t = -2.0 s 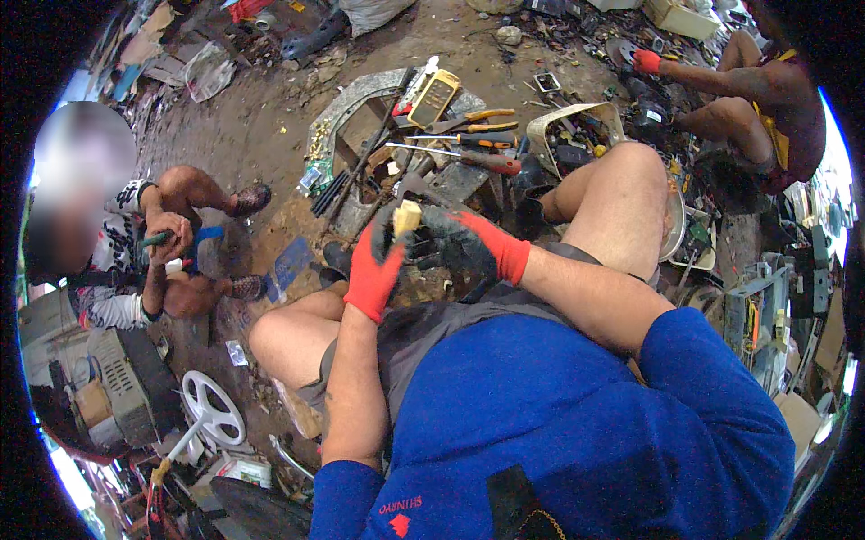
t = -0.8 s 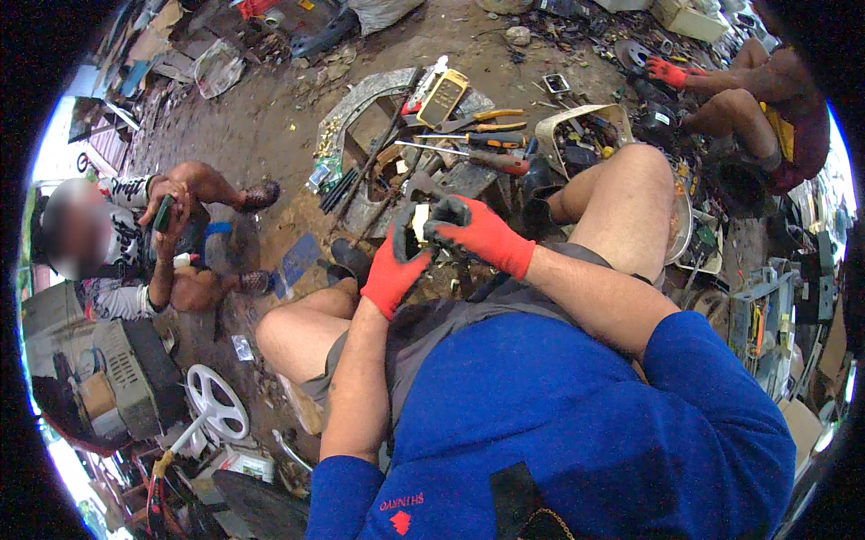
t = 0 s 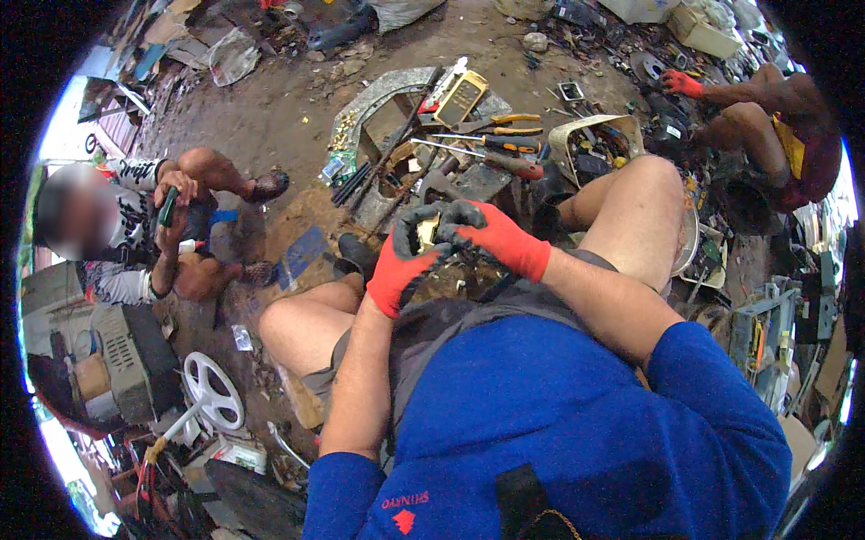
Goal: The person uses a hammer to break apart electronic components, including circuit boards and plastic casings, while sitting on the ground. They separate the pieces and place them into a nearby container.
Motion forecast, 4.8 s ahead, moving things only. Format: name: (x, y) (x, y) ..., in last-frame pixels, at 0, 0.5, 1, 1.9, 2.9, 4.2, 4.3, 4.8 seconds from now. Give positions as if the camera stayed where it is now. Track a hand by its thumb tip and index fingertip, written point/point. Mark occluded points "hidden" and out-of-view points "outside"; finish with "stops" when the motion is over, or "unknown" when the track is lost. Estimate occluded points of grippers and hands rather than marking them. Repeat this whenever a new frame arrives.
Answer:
claw hammer: (454, 194) (466, 205) (462, 206) (458, 241) (459, 242) (452, 229) stops
left hand: (447, 254)/(435, 208) (425, 243)/(405, 214) (422, 245)/(396, 231) (423, 241)/(404, 234) (429, 239)/(408, 234) stops
right hand: (452, 230)/(439, 221) (459, 222)/(460, 204) (485, 234)/(487, 198) (488, 270)/(490, 238) (485, 268)/(485, 236) (483, 259)/(487, 227) (484, 264)/(488, 229) (484, 254)/(491, 223)

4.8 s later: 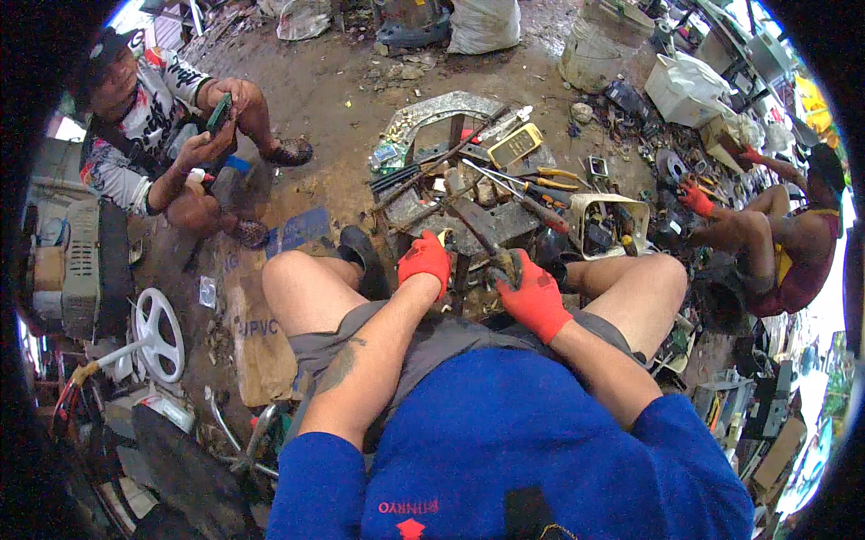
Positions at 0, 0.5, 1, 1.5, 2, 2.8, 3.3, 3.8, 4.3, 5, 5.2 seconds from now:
claw hammer: (491, 250) (500, 235) (506, 233) (510, 227) (500, 236) (479, 250) (477, 257) (494, 251) (482, 263) (507, 234) (506, 230)
small cream plastic casing: (442, 238) (434, 234) (440, 243) (455, 257) (430, 236) (429, 233) (430, 235) (430, 234) (418, 235) (424, 225) (418, 220)
small green circuit board: hidden (439, 234) (443, 240) (458, 257) (433, 235) (432, 233) (436, 236) (435, 234) (424, 236) (434, 225) (434, 217)
left hand: (447, 251)/(426, 238) (437, 244)/(433, 236) (446, 253)/(456, 256) (453, 261)/(459, 260) (431, 240)/(411, 232) (435, 233)/(420, 232) (433, 235)/(417, 234) (431, 235)/(416, 238) (426, 235)/(417, 234) (422, 229)/(414, 222) (422, 232)/(406, 212)
right hand: (500, 280)/(514, 256) (504, 264)/(520, 241) (502, 255)/(517, 224) (490, 261)/(495, 237) (502, 270)/(513, 238) (494, 283)/(504, 255) (491, 289)/(505, 259) (498, 285)/(511, 263) (495, 295)/(510, 275) (505, 260)/(525, 233) (505, 258)/(524, 233)

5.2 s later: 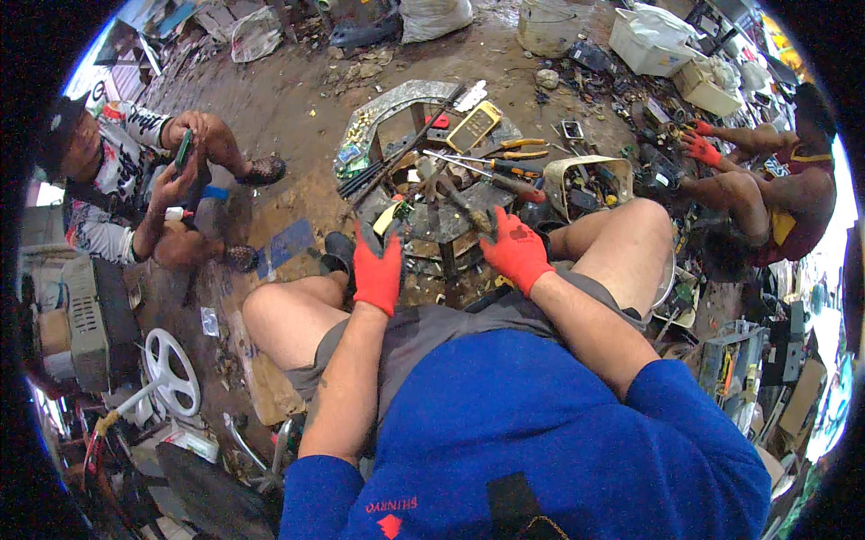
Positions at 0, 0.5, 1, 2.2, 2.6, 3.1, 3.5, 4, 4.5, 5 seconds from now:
claw hammer: (472, 213) (510, 213) stops
small cream plastic casing: (385, 219) (430, 233) (423, 230) (443, 242) (428, 235) (432, 244) (420, 240) (406, 234) (425, 241) (431, 247)
small green circuit board: (401, 212) (420, 222) (440, 232) hidden (428, 233) (419, 232) (413, 232) (405, 231) (425, 239) (431, 245)
left hand: (391, 230)/(373, 213) (428, 252)/(416, 218) (424, 244)/(423, 221) (440, 257)/(431, 228) (419, 229)/(424, 205) (433, 237)/(444, 228) (432, 231)/(446, 221) (392, 217)/(413, 207) (414, 226)/(434, 219) (426, 232)/(443, 227)
right hand: (483, 240)/(499, 211) (454, 243)/(454, 202) (459, 248)/(458, 214) (458, 245)/(464, 219) (491, 197)/(498, 174) (447, 261)/(442, 220) (444, 256)/(446, 224) (440, 263)/(440, 228) (441, 249)/(451, 222) (445, 253)/(445, 233)

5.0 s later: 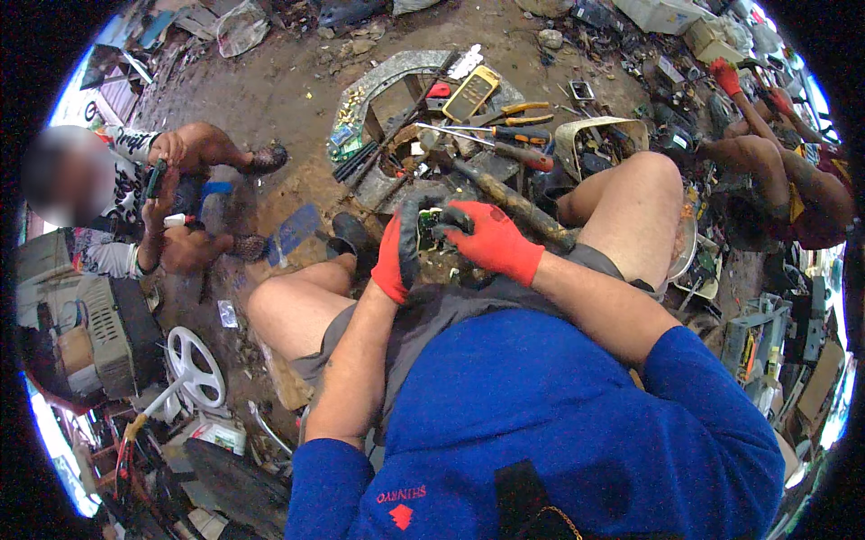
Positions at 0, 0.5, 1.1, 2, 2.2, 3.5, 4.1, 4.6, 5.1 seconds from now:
small cream plastic casing: (430, 228) (429, 223) (392, 216) (424, 215) (417, 220) (426, 223) (442, 210) (702, 115) hidden
small green circuit board: (430, 227) (433, 229) (435, 226) (470, 198) (449, 203) hidden hidden hidden hidden
left hand: (422, 214)/(442, 206) (407, 211)/(422, 204) (369, 192)/(392, 188) (451, 225)/(443, 189) (439, 224)/(430, 193) (413, 210)/(418, 205) (411, 203)/(436, 191) (406, 243)/(406, 211) (395, 231)/(383, 222)
right hand: (445, 233)/(445, 212) (443, 239)/(440, 213) (463, 225)/(449, 211) (478, 202)/(456, 209) (478, 198)/(463, 180) (581, 116)/(580, 104) (477, 252)/(466, 176) (704, 126)/(694, 113) (579, 228)/(578, 235)

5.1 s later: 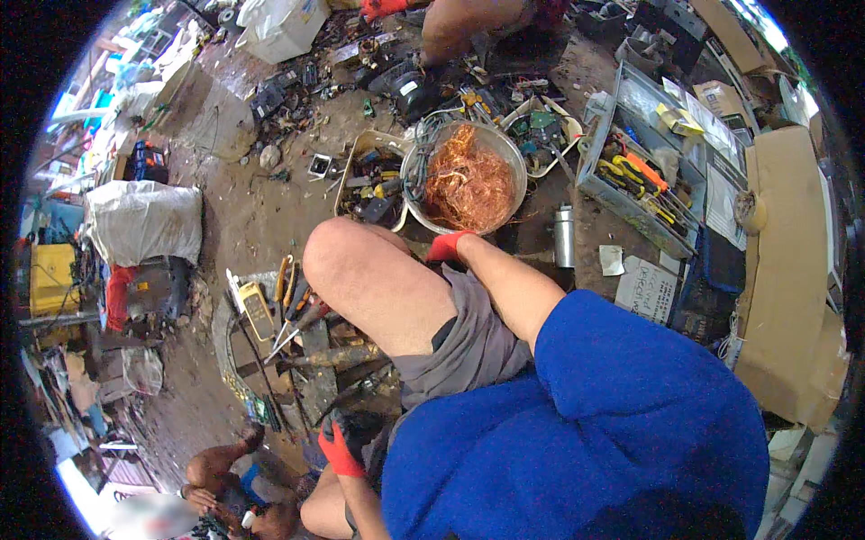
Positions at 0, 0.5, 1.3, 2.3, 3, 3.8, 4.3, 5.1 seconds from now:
claw hammer: (338, 356) (338, 356) (338, 356) (338, 356) (338, 356) (338, 356) (325, 344) (322, 384)
black plastic computer mouse: hidden hidden hidden hidden (361, 137) (313, 421) (324, 394) (328, 391)
left hand: (332, 419)/(325, 417) (337, 426)/(335, 424) (376, 430)/(373, 427) (374, 428)/(374, 428) (372, 425)/(372, 424) (328, 433)/(326, 415) (341, 405)/(324, 408) (342, 392)/(323, 403)
right hand: (426, 258)/(436, 257) (414, 244)/(421, 239) (397, 175)/(385, 168) (400, 204)/(373, 196) (364, 151)/(357, 131) (360, 422)/(320, 405) (357, 358)/(350, 331) (357, 399)/(343, 375)

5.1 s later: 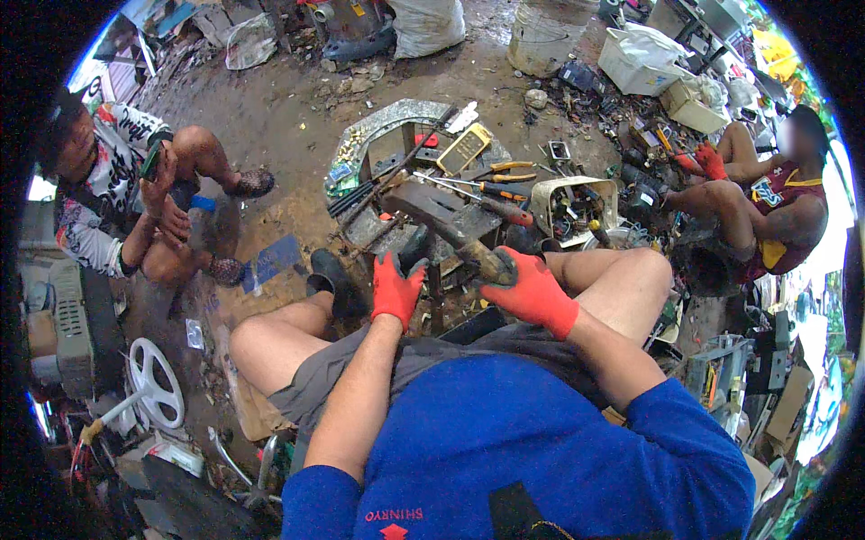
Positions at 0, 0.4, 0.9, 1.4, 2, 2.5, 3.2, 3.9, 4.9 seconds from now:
claw hammer: (466, 248) (468, 247) (485, 228) (475, 236) (476, 233) (472, 253) (461, 261) (478, 238) (477, 224)
black plastic computer mouse: (412, 251) (408, 245) (411, 244) (408, 247) (411, 246) (408, 248) (391, 255) (406, 244) (430, 259)
left hand: (423, 266)/(391, 250) (420, 268)/(384, 250) (422, 268)/(386, 251) (421, 269)/(385, 249) (422, 270)/(384, 245) (415, 265)/(382, 243) (403, 262)/(386, 248) (407, 258)/(388, 248) (433, 288)/(419, 251)
right hand: (485, 292)/(489, 266) (487, 294)/(493, 272) (495, 275)/(501, 254) (485, 286)/(491, 263) (488, 282)/(494, 261) (490, 298)/(497, 282) (483, 298)/(491, 278) (487, 277)/(496, 256) (490, 252)/(499, 219)

